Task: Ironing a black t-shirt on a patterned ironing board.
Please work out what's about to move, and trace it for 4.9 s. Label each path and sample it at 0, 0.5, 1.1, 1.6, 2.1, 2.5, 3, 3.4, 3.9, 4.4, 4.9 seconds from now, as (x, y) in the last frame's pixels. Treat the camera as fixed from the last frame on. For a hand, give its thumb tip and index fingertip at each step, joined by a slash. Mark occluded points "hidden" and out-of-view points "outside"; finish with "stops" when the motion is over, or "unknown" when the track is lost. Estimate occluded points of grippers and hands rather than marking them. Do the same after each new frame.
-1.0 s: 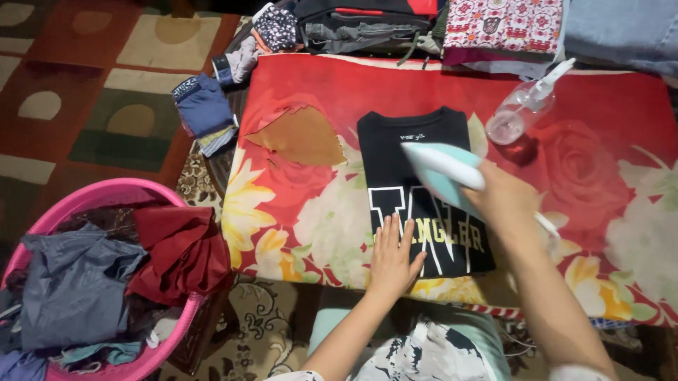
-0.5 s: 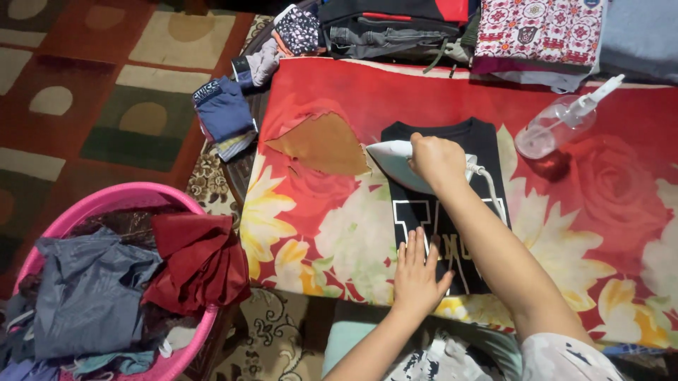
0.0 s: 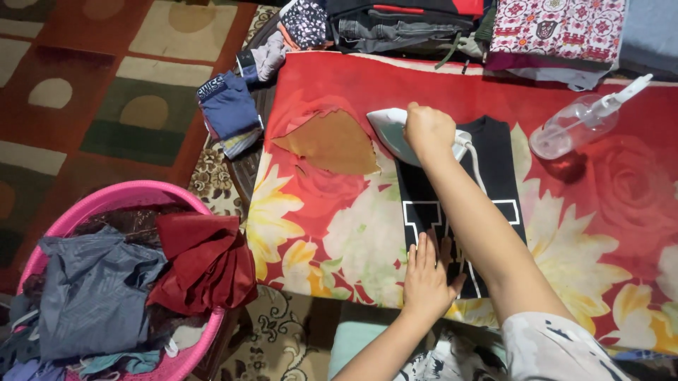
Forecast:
white and teal iron: (413, 137) (450, 157) (450, 176) (483, 177) (539, 167) (515, 161) (507, 135) (504, 145) (490, 142) (490, 118) (498, 116)
left hand: (463, 276)/(443, 237) (462, 277)/(445, 238) (461, 277)/(446, 238) (461, 277)/(446, 239) (471, 276)/(454, 237) (486, 256)/(470, 218) stops
right hand: (414, 120)/(415, 118) (458, 154)/(462, 138) (454, 172)/(450, 161) (495, 178)/(490, 163) (545, 169)/(563, 154) (513, 146)/(536, 144) (506, 120)/(531, 117) (505, 132)/(531, 128) (488, 129)/(512, 125) (492, 102)/(518, 92) (495, 120)/(528, 82)

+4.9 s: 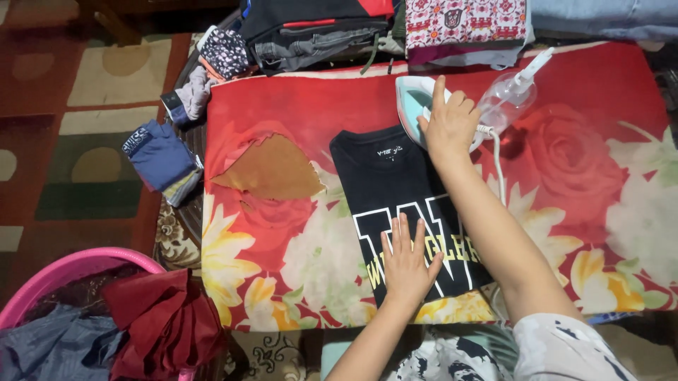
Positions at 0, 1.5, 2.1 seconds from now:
white and teal iron: (426, 112) (600, 176) (600, 176)
left hand: (441, 253)/(419, 219) (369, 215)/(346, 204) (360, 172)/(357, 172)
right hand: (424, 117)/(443, 75) (505, 258)/(516, 239) (429, 277)/(431, 277)

